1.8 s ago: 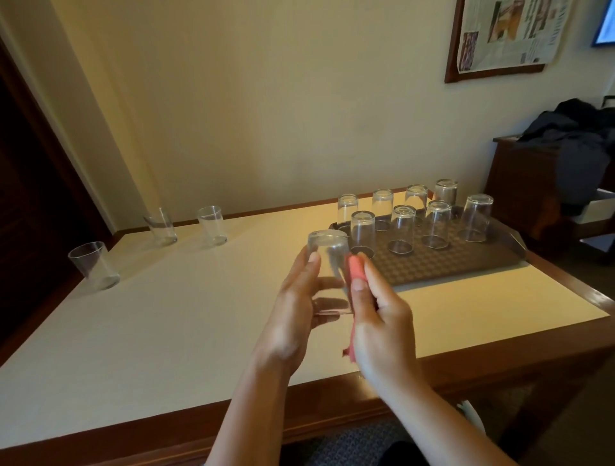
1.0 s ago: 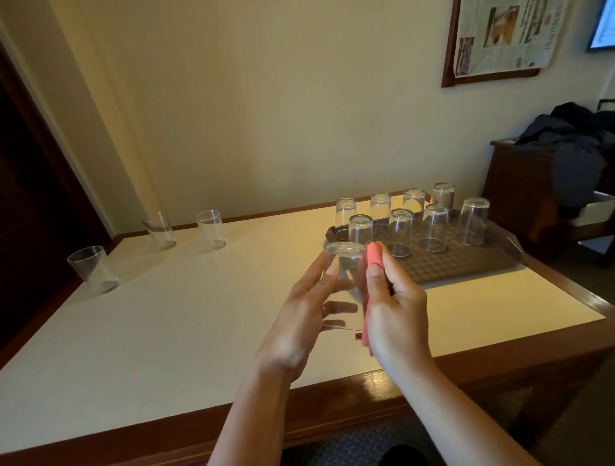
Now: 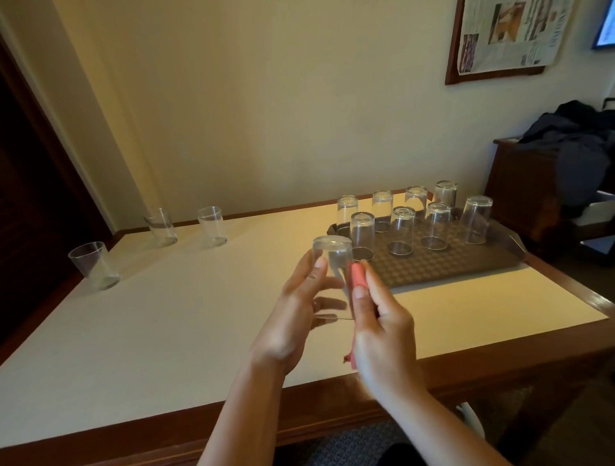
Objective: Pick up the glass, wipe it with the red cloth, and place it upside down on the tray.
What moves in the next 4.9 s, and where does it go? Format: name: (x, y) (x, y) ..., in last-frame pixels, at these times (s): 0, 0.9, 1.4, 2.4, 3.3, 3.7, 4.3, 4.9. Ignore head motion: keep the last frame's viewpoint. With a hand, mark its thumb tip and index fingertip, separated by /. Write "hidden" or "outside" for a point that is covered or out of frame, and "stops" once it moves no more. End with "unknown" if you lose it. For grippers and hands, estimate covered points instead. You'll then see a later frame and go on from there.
clear drinking glass: (333, 278) (341, 279) (325, 280) (334, 270) (324, 271) (332, 275) (338, 283) (328, 304)
red cloth: (356, 309) (364, 294) (347, 311) (357, 292) (348, 301) (357, 297) (362, 308) (335, 279)
left hand: (332, 260)/(343, 247) (346, 262)/(345, 251) (328, 263)/(332, 252) (337, 260)/(325, 232) (334, 262)/(325, 234) (336, 264)/(332, 236) (348, 271)/(338, 253) (352, 312)/(334, 277)
right hand: (360, 285)/(357, 255) (369, 271)/(373, 242) (349, 294)/(343, 263) (357, 267)/(353, 246) (354, 282)/(350, 253) (359, 274)/(356, 245) (366, 286)/(365, 257) (342, 278)/(324, 263)

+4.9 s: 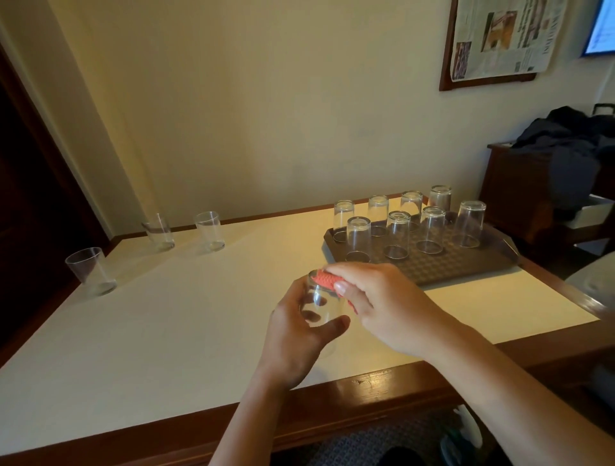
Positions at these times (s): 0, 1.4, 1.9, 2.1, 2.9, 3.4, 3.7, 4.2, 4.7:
clear drinking glass: (325, 307) (332, 310) (328, 309) (331, 309) (345, 314) (341, 311) (347, 306) (361, 268) (377, 254)
red cloth: (332, 283) (333, 279) (340, 285) (330, 287) (348, 280) (352, 286) (368, 288) (413, 320) (413, 319)
left hand: (349, 316)/(330, 281) (357, 320)/(337, 281) (350, 322)/(332, 283) (353, 320)/(335, 280) (368, 326)/(350, 285) (362, 323)/(349, 282) (367, 323)/(357, 283) (379, 272)/(364, 250) (396, 253)/(371, 231)
right hand: (338, 282)/(320, 267) (353, 283)/(327, 268) (356, 286)/(332, 273) (349, 290)/(323, 277) (363, 280)/(343, 274) (366, 284)/(344, 274) (379, 284)/(357, 275) (402, 340)/(407, 303) (403, 341)/(407, 302)

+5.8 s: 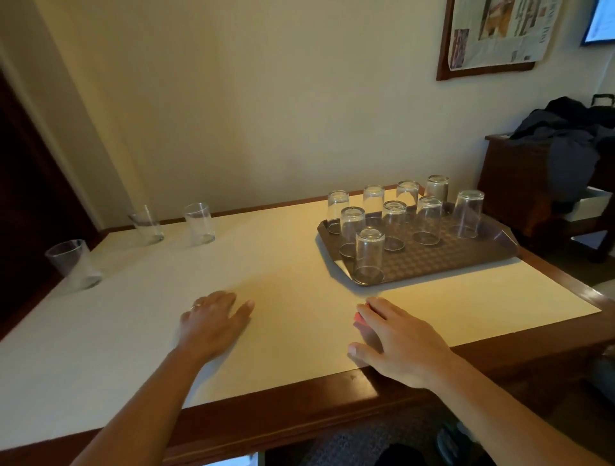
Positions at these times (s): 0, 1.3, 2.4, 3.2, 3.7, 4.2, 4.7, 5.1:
clear drinking glass: (75, 264) (71, 262) (213, 281) (288, 303) (289, 285) (314, 289) (313, 281) (311, 277)
red cloth: (360, 319) (180, 300) (304, 319) (309, 288) (306, 295) (336, 289) (336, 295) (334, 302)
left hand: (249, 301)/(236, 293) (93, 268)/(59, 269) (195, 263)/(215, 264) (279, 274)/(300, 282) (292, 266)/(302, 265) (302, 267)/(313, 256) (311, 260)/(314, 247) (316, 264)/(315, 243)
right hand: (349, 340)/(354, 301) (161, 324)/(181, 286) (305, 325)/(297, 298) (305, 282)/(299, 247) (309, 288)/(296, 271) (335, 273)/(331, 245) (335, 279)/(337, 245) (332, 288)/(331, 251)

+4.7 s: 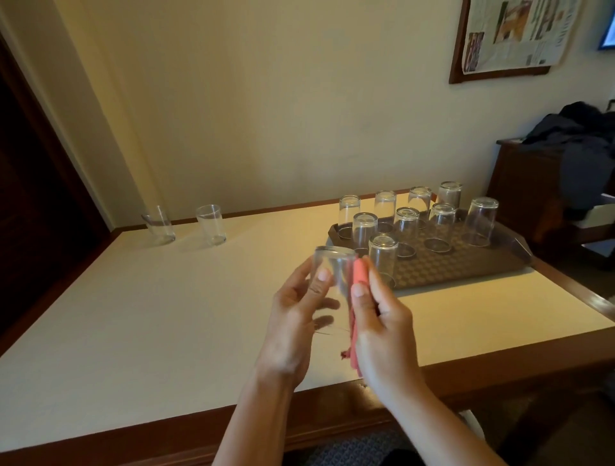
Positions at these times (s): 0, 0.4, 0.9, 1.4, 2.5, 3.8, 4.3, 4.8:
clear drinking glass: (332, 290) (331, 287) (338, 291) (355, 290) (350, 300) (336, 297) (348, 295) (328, 288)
red cloth: (357, 306) (355, 314) (363, 316) (380, 307) (374, 318) (361, 325) (372, 303) (354, 326)
left hand: (332, 271)/(333, 255) (337, 275)/(334, 252) (335, 268)/(347, 264) (351, 270)/(362, 260) (358, 282)/(356, 264) (332, 276)/(346, 271) (344, 285)/(351, 267) (343, 280)/(332, 260)
right hand: (355, 289)/(357, 255) (353, 299)/(353, 263) (365, 295)/(364, 261) (383, 281)/(388, 246) (378, 292)/(375, 263) (361, 304)/(355, 276) (375, 283)/(369, 252) (353, 300)/(347, 272)

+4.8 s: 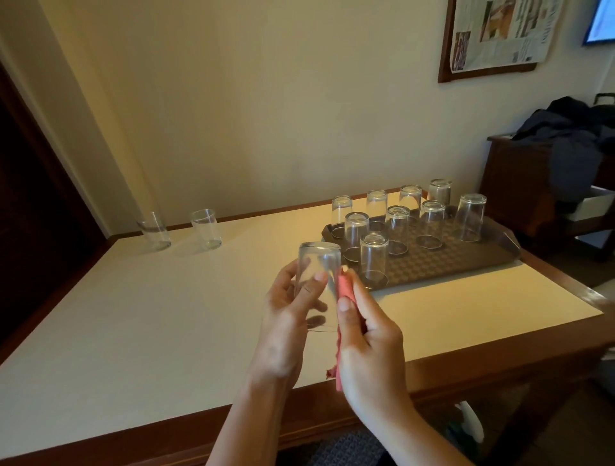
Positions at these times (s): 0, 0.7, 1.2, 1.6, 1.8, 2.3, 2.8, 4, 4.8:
clear drinking glass: (318, 286) (327, 290) (319, 289) (329, 290) (338, 290) (326, 286) (340, 286) (331, 278) (319, 284)
red cloth: (342, 322) (351, 318) (344, 328) (352, 318) (360, 315) (347, 327) (363, 306) (353, 314) (340, 324)
left hand: (331, 278)/(322, 259) (330, 286)/(327, 270) (326, 278)/(327, 264) (320, 272)/(336, 269) (337, 278)/(339, 271) (327, 270)/(336, 274) (330, 276)/(335, 259) (330, 269)/(335, 255) (324, 271)/(323, 255)
right hand: (341, 296)/(334, 270) (351, 296)/(347, 264) (345, 305)/(336, 275) (354, 299)/(349, 267) (360, 290)/(361, 256) (347, 302)/(343, 269) (367, 281)/(369, 249) (354, 288)/(353, 254) (341, 298)/(340, 265)

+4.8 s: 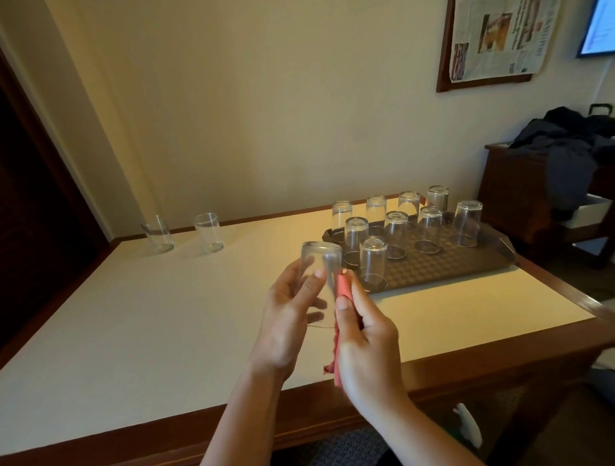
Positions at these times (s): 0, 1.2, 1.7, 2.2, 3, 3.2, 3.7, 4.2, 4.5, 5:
clear drinking glass: (320, 284) (318, 288) (318, 288) (310, 288) (317, 294) (329, 317) (326, 316) stops
red cloth: (340, 322) (338, 314) (343, 303) (332, 328) (339, 333) (357, 301) (325, 281) (337, 289) (341, 289) (326, 299)
left hand: (325, 272)/(325, 257) (313, 277)/(320, 262) (315, 281)/(314, 256) (319, 281)/(311, 258) (331, 288)/(324, 259) (348, 319)/(338, 277) (349, 331)/(329, 286) (346, 325)/(325, 282) stops
right hand: (342, 297)/(341, 266) (342, 287)/(338, 261) (345, 275)/(343, 244) (334, 300)/(325, 276) (343, 304)/(333, 278) (357, 269)/(350, 246) (335, 281)/(317, 263) (345, 285)/(323, 273) (350, 288)/(326, 277) (338, 298)/(312, 284)

